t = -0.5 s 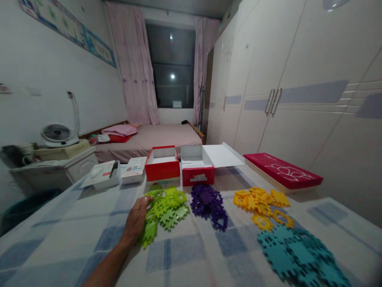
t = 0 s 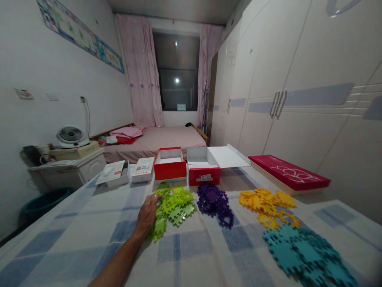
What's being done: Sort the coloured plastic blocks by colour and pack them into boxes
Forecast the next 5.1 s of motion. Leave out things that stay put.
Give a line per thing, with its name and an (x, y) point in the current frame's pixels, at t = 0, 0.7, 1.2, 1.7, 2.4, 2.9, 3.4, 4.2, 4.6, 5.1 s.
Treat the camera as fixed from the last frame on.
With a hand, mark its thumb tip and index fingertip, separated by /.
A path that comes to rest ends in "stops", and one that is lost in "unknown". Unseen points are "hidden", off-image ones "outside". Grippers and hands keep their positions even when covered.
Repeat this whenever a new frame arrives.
red shoebox with hinged lid: (205, 167) (202, 166) (204, 164) (220, 164) (249, 169) (256, 171) stops
handful of yellow blocks: hidden hidden hidden hidden hidden hidden (294, 199) (312, 169) (258, 171) (258, 171)

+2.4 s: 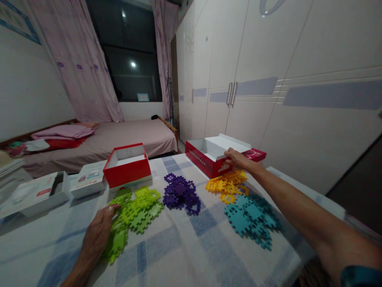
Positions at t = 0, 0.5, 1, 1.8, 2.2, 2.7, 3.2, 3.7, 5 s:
handful of yellow blocks: hidden hidden (244, 176) (253, 149) (213, 158) (213, 158) (213, 158) (213, 158) hidden
handful of yellow blocks: hidden hidden hidden hidden (220, 187) (216, 187) (221, 184) (217, 152) (209, 157)
handful of yellow blocks: hidden hidden hidden hidden hidden hidden hidden (238, 183) (249, 161)
right hand: (226, 161)/(225, 160) (233, 161)/(231, 158) (242, 171)/(247, 177) (247, 152)/(246, 152) (227, 153)/(228, 151) (218, 192)/(214, 181) (225, 182)/(218, 182) (228, 149)/(224, 139) (241, 160)/(245, 157)

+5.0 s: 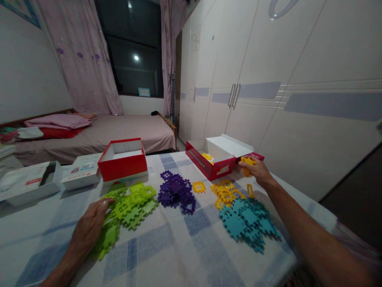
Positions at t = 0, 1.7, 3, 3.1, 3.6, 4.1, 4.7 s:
handful of yellow blocks: (247, 163) (208, 157) hidden hidden hidden hidden hidden
handful of yellow blocks: (226, 191) (218, 188) (225, 148) (221, 142) (210, 157) stops
yellow open-frame block: hidden hidden (234, 196) (234, 196) (234, 197) (231, 188) (212, 190)
right hand: (239, 162)/(242, 159) (217, 197)/(215, 182) (221, 144)/(223, 143) (218, 137)/(221, 137) (233, 189)/(235, 188) (230, 185)/(229, 186) (220, 198)/(219, 191)

